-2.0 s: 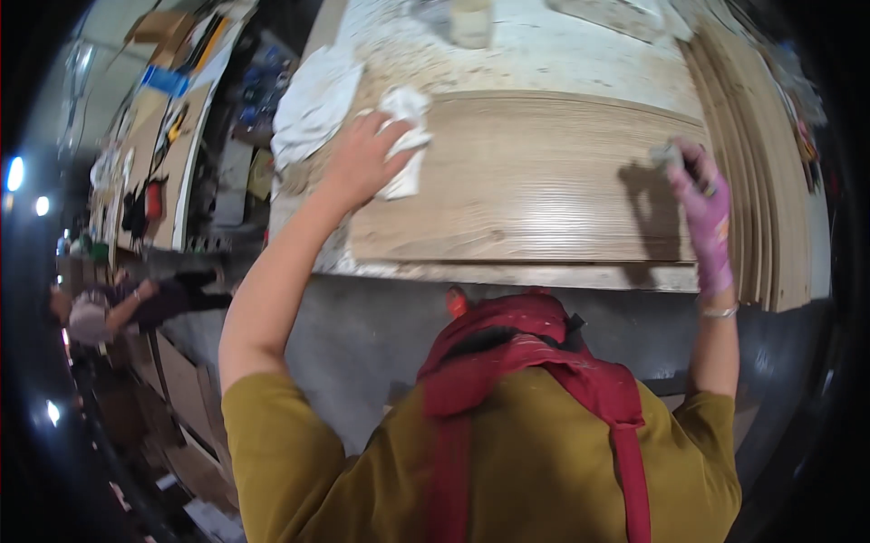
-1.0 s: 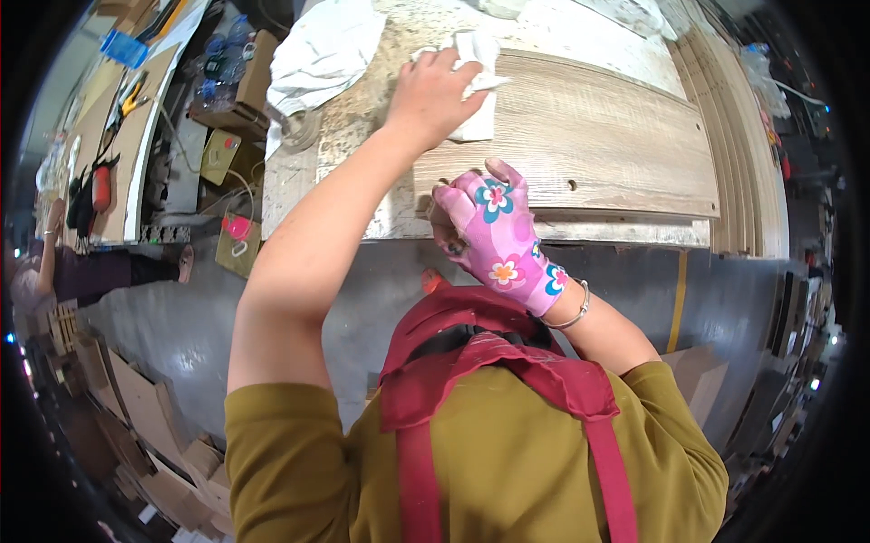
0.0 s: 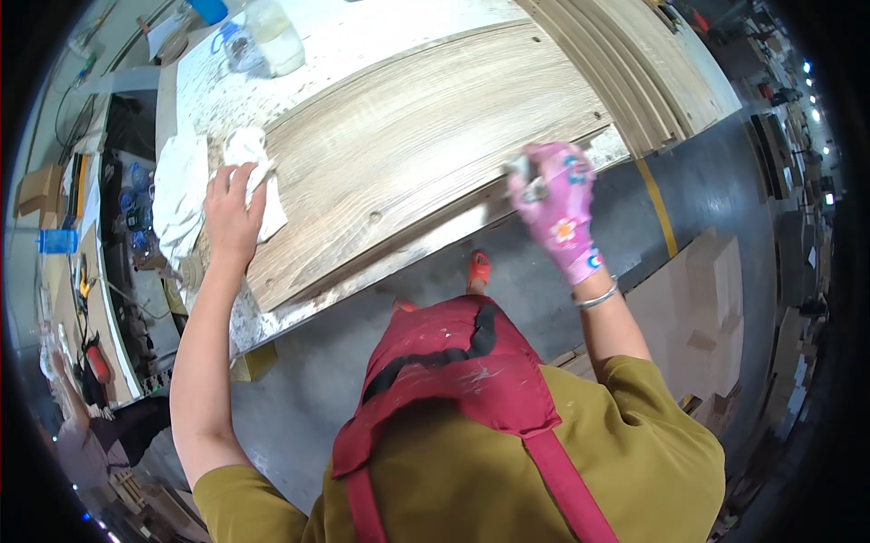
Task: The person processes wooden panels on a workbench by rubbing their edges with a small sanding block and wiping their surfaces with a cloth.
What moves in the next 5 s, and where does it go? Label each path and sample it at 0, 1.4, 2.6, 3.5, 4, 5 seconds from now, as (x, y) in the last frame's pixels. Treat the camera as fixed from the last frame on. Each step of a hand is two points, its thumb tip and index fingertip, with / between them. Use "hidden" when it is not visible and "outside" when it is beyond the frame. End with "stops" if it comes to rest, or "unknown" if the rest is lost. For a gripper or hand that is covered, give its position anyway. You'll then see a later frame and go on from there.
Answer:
small white wiping cloth: (256, 179) (551, 116) (208, 358) (507, 51) (321, 55) (153, 225)
small grey sanding block: (519, 176) (573, 76) (561, 84) (571, 95) (580, 82) (616, 2)
wood-grain panel: (428, 156) (402, 145) (399, 154) (437, 118) (440, 123) (368, 55)
left hand: (259, 188)/(251, 166) (553, 162)/(556, 121) (208, 366)/(193, 354) (512, 36)/(501, 33) (322, 21)/(321, 29) (133, 218)/(141, 224)
right hand: (516, 171)/(524, 155) (583, 75)/(571, 61) (572, 80)/(560, 68) (579, 94)/(570, 88) (591, 77)/(578, 70) (634, 0)/outside

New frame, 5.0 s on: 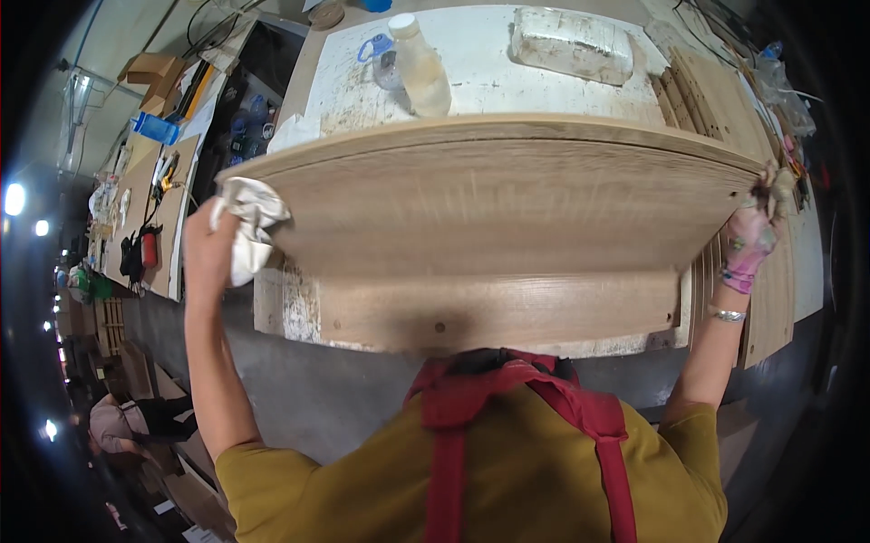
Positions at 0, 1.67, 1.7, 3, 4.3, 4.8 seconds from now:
small white wiping cloth: (252, 224) (404, 288) (406, 288) (390, 264) (367, 240) (364, 238)
small grey sanding block: (761, 194) (329, 191) (323, 193) (641, 230) (389, 354) (440, 349)
wood-grain panel: (496, 197) (451, 266) (455, 267) (499, 268) (472, 273) (482, 279)
left hand: (234, 212)/(241, 215) (428, 286)/(426, 261) (428, 286)/(427, 261) (395, 256)/(390, 229) (369, 236)/(365, 218) (363, 236)/(360, 217)
right hand: (777, 202)/(771, 168) (327, 201)/(335, 189) (320, 203)/(330, 194) (643, 239)/(655, 207) (393, 361)/(385, 346) (439, 355)/(448, 346)

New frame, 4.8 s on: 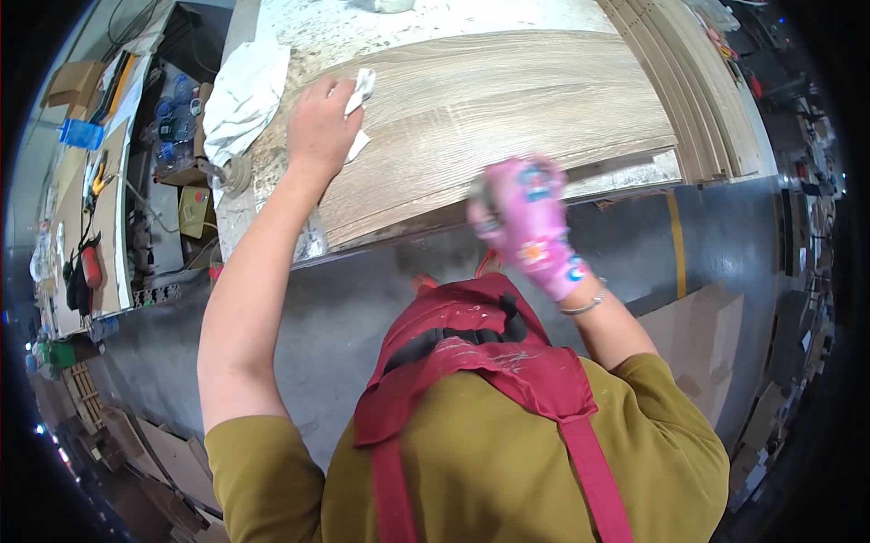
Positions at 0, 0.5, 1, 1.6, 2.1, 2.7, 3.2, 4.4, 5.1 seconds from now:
small white wiping cloth: (357, 111) (334, 119) (325, 121) (583, 155) (258, 231) (267, 199) (260, 171) outside (612, 34)
small grey sanding block: (480, 197) (542, 178) (688, 160) (647, 108) (654, 93) (642, 58) (625, 35) (829, 181) (760, 170)
wood-grain panel: (496, 125) (496, 136) (491, 134) (476, 130) (469, 136) (502, 123) (507, 116) (698, 54) (688, 78)
left hand: (357, 109)/(352, 89) (329, 119)/(326, 95) (323, 120)/(317, 102) (589, 171)/(596, 148) (243, 239)/(232, 223) (262, 154)/(266, 165) (263, 133)/(259, 133) outside (632, 19)/(625, 29)
right hand: (480, 206)/(489, 190) (539, 184)/(548, 173) (685, 156)/(697, 153) (658, 107)/(647, 97) (664, 93)/(651, 84) (657, 56)/(647, 52) (636, 34)/(623, 30) unknown

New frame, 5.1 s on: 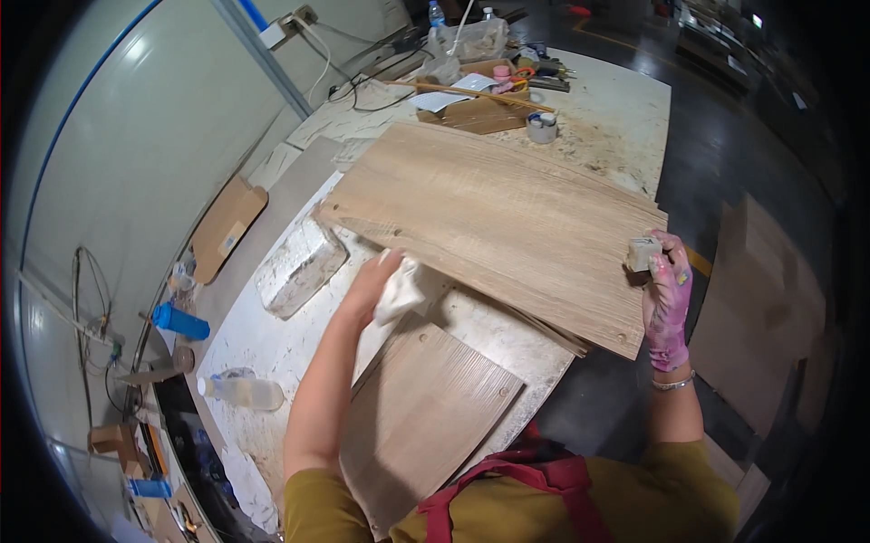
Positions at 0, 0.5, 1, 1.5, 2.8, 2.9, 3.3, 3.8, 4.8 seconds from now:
small white wiping cloth: (400, 289) (407, 311) (340, 496) (344, 507) (341, 514) (342, 514) (338, 515) (338, 504) (320, 500)
small grey sanding block: (642, 254) (606, 235) (341, 413) (269, 484) (315, 433) (339, 401) (428, 282) (397, 436) outside
wood-grain panel: (496, 231) (496, 204) (485, 200) stops
wood-grain panel: (421, 414) (421, 414) (389, 452) (375, 467) (402, 450) (402, 446) (408, 431) (390, 448) (362, 478)
left hand: (399, 250)/(408, 257) (395, 280)/(398, 268) (340, 491)/(320, 482) (347, 502)/(333, 498) (340, 509)/(327, 503) (339, 510)/(326, 504) (334, 511)/(322, 505) (332, 498)/(319, 490) (318, 497)/(304, 488)
right hand: (654, 257)/(650, 237) (614, 232)/(612, 220) (340, 418)/(336, 398) (269, 492)/(267, 479) (315, 437)/(311, 425) (339, 409)/(338, 401) (427, 283)/(427, 275) (397, 444)/(391, 421) outside

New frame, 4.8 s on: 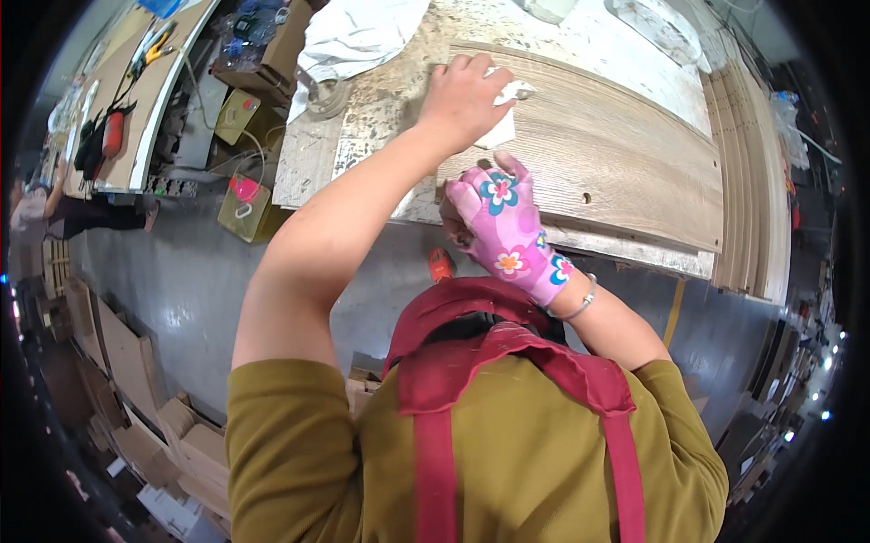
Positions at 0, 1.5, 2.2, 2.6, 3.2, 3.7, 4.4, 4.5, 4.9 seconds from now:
small white wiping cloth: (500, 109) (441, 100) (695, 225) (555, 194) (463, 200) (406, 157) (395, 134) (436, 98) (671, 192)
small grey sanding block: (449, 210) (705, 251) (737, 207) (706, 201) (705, 201) (707, 202) (718, 187) (727, 200) (722, 189)
wood-grain panel: (585, 149) (567, 149) (606, 157) (580, 154) (589, 152) (596, 157) (615, 149) (608, 139) (633, 142)
left hand: (509, 104)/(506, 82) (444, 91)/(449, 72) (696, 246)/(710, 236) (547, 212)/(570, 187) (458, 227)/(481, 188) (398, 115)/(379, 125) (391, 93)/(384, 91) (430, 55)/(418, 51) (673, 146)/(635, 66)
right hand: (459, 219)/(450, 197) (702, 249)/(712, 247) (747, 211)/(741, 199) (715, 204)/(711, 191) (713, 206)/(709, 191) (716, 205)/(711, 190) (731, 194)/(724, 178) (726, 200)/(728, 188) (731, 191)/(723, 176)

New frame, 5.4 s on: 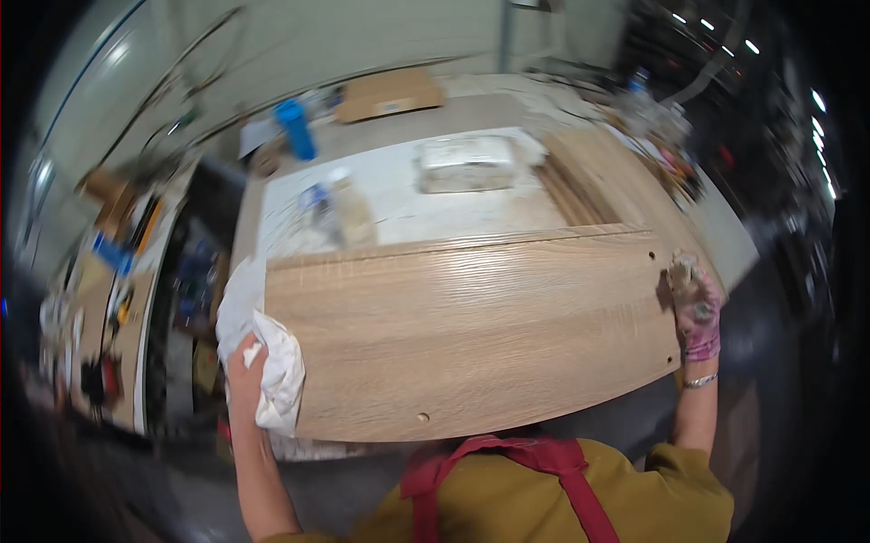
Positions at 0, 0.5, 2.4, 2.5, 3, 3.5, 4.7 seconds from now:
small white wiping cloth: (276, 372) (552, 192) (360, 387) (361, 389) (370, 387) (362, 390) (394, 394)
small grey sanding block: (681, 273) (751, 378) (400, 294) (326, 305) (307, 311) (414, 291) (437, 316)
wood-grain panel: (483, 333) (649, 285) (641, 224) stops
wood-grain panel: (250, 379) (250, 379) (434, 355) (372, 363) (291, 360) (374, 354) (391, 379)
left hand: (263, 348)/(260, 332) (559, 175)/(550, 169) (365, 392)/(362, 368) (370, 398)/(365, 371) (383, 397)/(373, 370) (368, 400)/(367, 372) (394, 397)/(394, 373)
right hand: (700, 274)/(688, 257) (765, 375)/(762, 366) (398, 302)/(402, 288) (321, 311)/(326, 295) (301, 315)/(309, 305) (411, 293)/(414, 282) (440, 316)/(438, 307)

